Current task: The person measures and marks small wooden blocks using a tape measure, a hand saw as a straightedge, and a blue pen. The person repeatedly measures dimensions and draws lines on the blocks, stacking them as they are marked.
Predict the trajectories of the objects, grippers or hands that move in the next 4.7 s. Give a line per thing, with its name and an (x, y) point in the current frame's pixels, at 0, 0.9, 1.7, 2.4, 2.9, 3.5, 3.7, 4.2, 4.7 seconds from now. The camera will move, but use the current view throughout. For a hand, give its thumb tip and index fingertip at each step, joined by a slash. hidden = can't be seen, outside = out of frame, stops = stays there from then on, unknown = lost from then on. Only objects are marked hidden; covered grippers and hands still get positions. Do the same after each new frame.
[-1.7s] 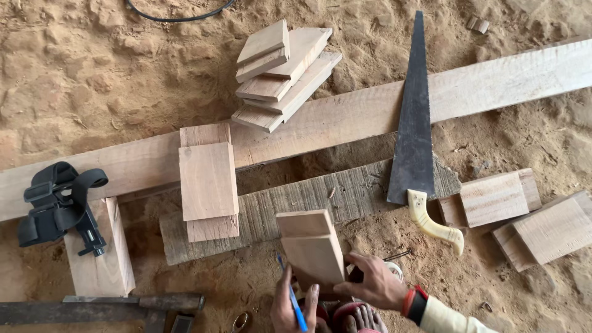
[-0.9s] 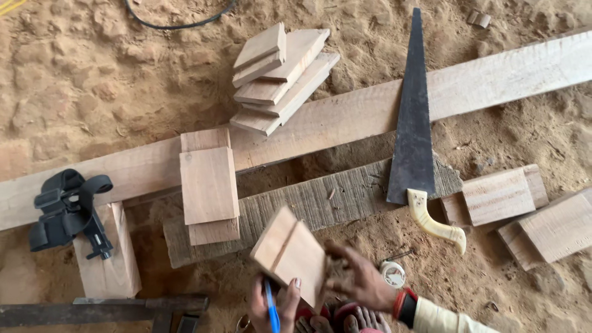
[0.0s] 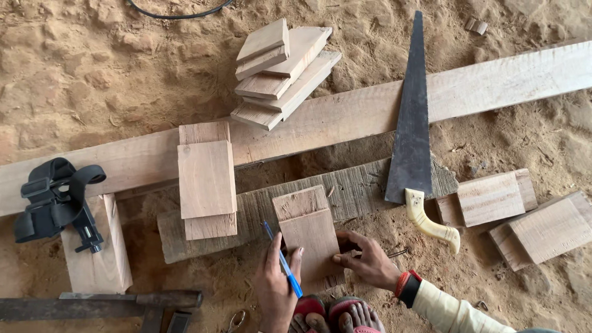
wooden block with stepped ends: (309, 239) (317, 246) (319, 243) stops
small blue tape measure: hidden hidden (355, 261) (359, 265) (355, 253) (348, 244) (313, 222) (307, 224) (309, 224)
blue pen: (284, 263) (290, 271) (297, 279) (303, 276) (294, 277) (287, 265) (215, 266) (211, 261) (224, 268)
left hand: (298, 249)/(280, 235) (301, 264)/(287, 248) (311, 267)/(291, 254) (317, 264)/(294, 253) (307, 273)/(307, 261) (315, 264)/(310, 265) (241, 244)/(237, 244) (230, 250)/(224, 248) (212, 261)/(236, 237)
right hand: (335, 259)/(336, 233) (350, 261)/(348, 240) (363, 271)/(349, 241) (363, 273)/(352, 243) (364, 262)/(351, 249) (343, 251)/(349, 237) (363, 207)/(363, 205) (351, 209)/(348, 209) (355, 208)/(347, 208)

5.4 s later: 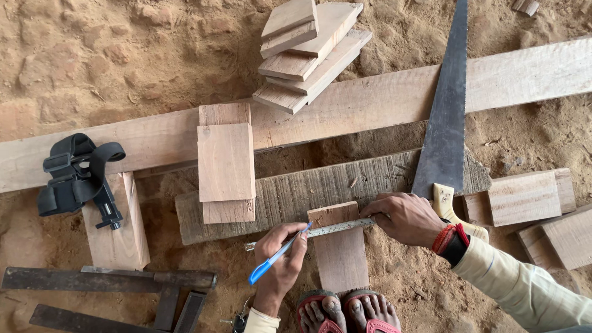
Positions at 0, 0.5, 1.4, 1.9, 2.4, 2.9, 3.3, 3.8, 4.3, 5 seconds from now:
blue pen: (278, 255) (273, 252) (283, 251) (282, 252) (282, 250) (269, 246) (268, 234) (272, 239) (268, 236) (277, 239)
left hand: (300, 234)/(302, 226) (293, 228)/(295, 219) (312, 235)/(311, 230) (312, 234)/(310, 229) (312, 232)/(311, 228) (301, 229)/(303, 226) (300, 216)/(301, 211) (306, 221)/(306, 218) (302, 221)/(303, 218) (307, 224)/(308, 219)

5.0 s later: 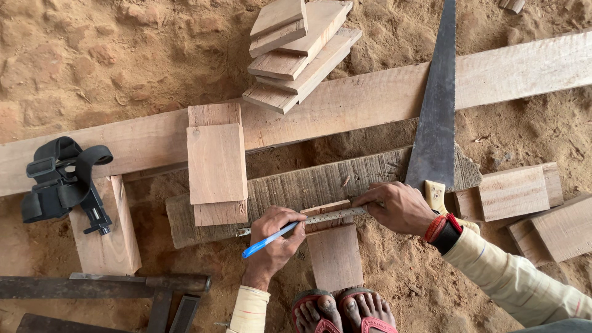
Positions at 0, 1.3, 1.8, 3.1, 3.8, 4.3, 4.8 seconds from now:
small blue tape measure: (329, 216) (329, 221) (329, 227) (326, 227) (323, 228) (325, 227) (330, 226)
blue pen: (271, 239) (264, 238) (266, 240) (260, 240) (258, 241) (257, 241) (283, 240)
left hand: (301, 223)/(302, 218) (298, 219)/(298, 217) (297, 225)/(299, 222) (292, 226)/(291, 220) (290, 225)/(290, 219) (287, 226)/(288, 220) (313, 224)/(315, 221)
right hand: (369, 205)/(357, 207) (368, 208)/(356, 209) (371, 215)/(358, 216) (365, 219)/(355, 218) stops

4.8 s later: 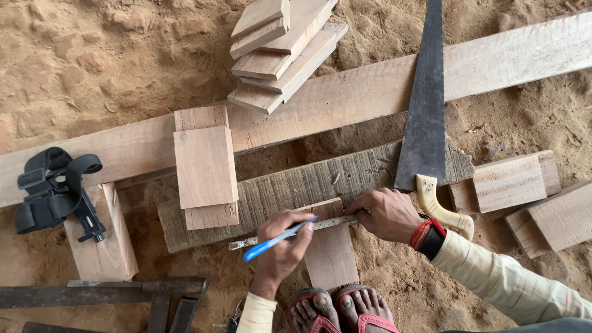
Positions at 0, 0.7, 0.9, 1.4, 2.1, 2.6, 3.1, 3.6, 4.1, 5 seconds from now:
small blue tape measure: (327, 223) (340, 221) (341, 220) (341, 220) (342, 221) (343, 220) (342, 220) (341, 213) (321, 215) (320, 216)
blue pen: (278, 239) (301, 239) (302, 239) (304, 239) (304, 241) (305, 241) (296, 235) (298, 235) (248, 235) (255, 236)
left hand: (309, 222)/(310, 219) (329, 224)/(327, 220) (329, 224)/(327, 220) (330, 224)/(329, 219) (330, 222)/(329, 219) (330, 223)/(329, 218) (325, 221)/(327, 215) (326, 217)/(324, 212) (274, 208)/(275, 199) (278, 210)/(278, 199)

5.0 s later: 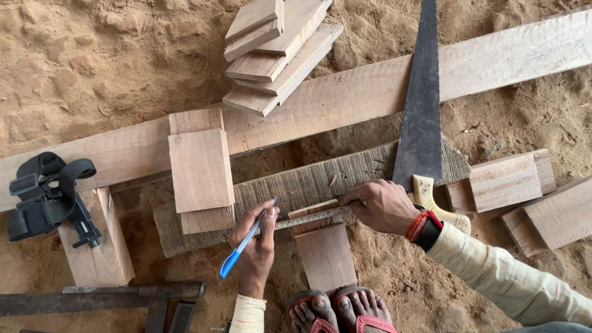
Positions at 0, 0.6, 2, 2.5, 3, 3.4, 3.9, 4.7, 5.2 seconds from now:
small blue tape measure: (313, 217) (313, 217) (335, 212) (336, 211) (336, 211) (329, 227) (377, 229) (382, 221) (382, 221)
blue pen: (247, 239) (249, 241) (295, 236) (298, 235) (297, 237) (278, 250) (248, 277) (247, 280) (254, 280)
hand saw with cream handle: (421, 123) (421, 123) (421, 123) (421, 123) (421, 123) (421, 123) (421, 123) (429, 116) (354, 127)
left hand: (270, 213)/(270, 201) (272, 214)/(272, 201) (323, 217)/(321, 210) (323, 217)/(322, 210) (323, 216)/(321, 211) (306, 222)/(306, 217) (270, 245)/(271, 238) (262, 254)/(259, 244) (270, 251)/(268, 240)
right hand: (355, 203)/(345, 205) (353, 203)/(344, 204) (354, 205)/(345, 204) (354, 205)/(344, 204) (352, 204)/(343, 205) (353, 216)/(345, 214) (369, 240)/(368, 224) (419, 164)/(458, 131) (366, 186)/(361, 169)

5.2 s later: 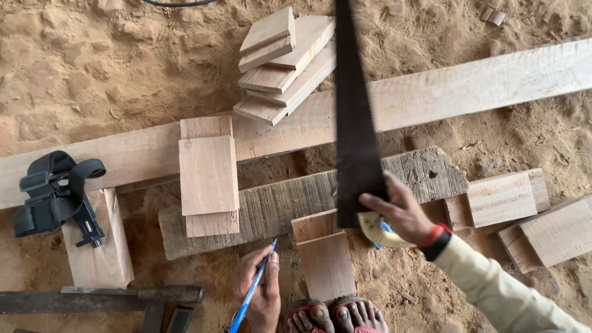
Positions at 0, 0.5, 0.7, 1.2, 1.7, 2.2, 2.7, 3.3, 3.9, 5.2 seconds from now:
blue pen: (253, 288) (256, 288) (257, 289) (258, 287) (287, 276) (323, 259) (318, 255) (307, 266) (304, 242) (267, 271)
hand saw with cream handle: (356, 141) (340, 143) (337, 143) (336, 144) (336, 144) (336, 144) (334, 144) (332, 146) (332, 145) (314, 145)
left hand: (270, 259)/(268, 248) (275, 258)/(270, 249) (275, 259)/(272, 251) (278, 259)/(276, 248) (299, 253)/(302, 236) (330, 237)/(326, 225) (327, 234)/(326, 227) (325, 245)/(325, 240) (320, 224)/(322, 216) (281, 245)/(279, 235)
right hand: (366, 198)/(362, 181) (350, 216)/(355, 179) (350, 212)/(351, 179) (348, 213)/(350, 181) (347, 212)/(349, 179) (346, 213)/(349, 179) (346, 214)/(349, 181) (343, 212)/(345, 184) (344, 214)/(347, 182) (326, 214)/(334, 188)

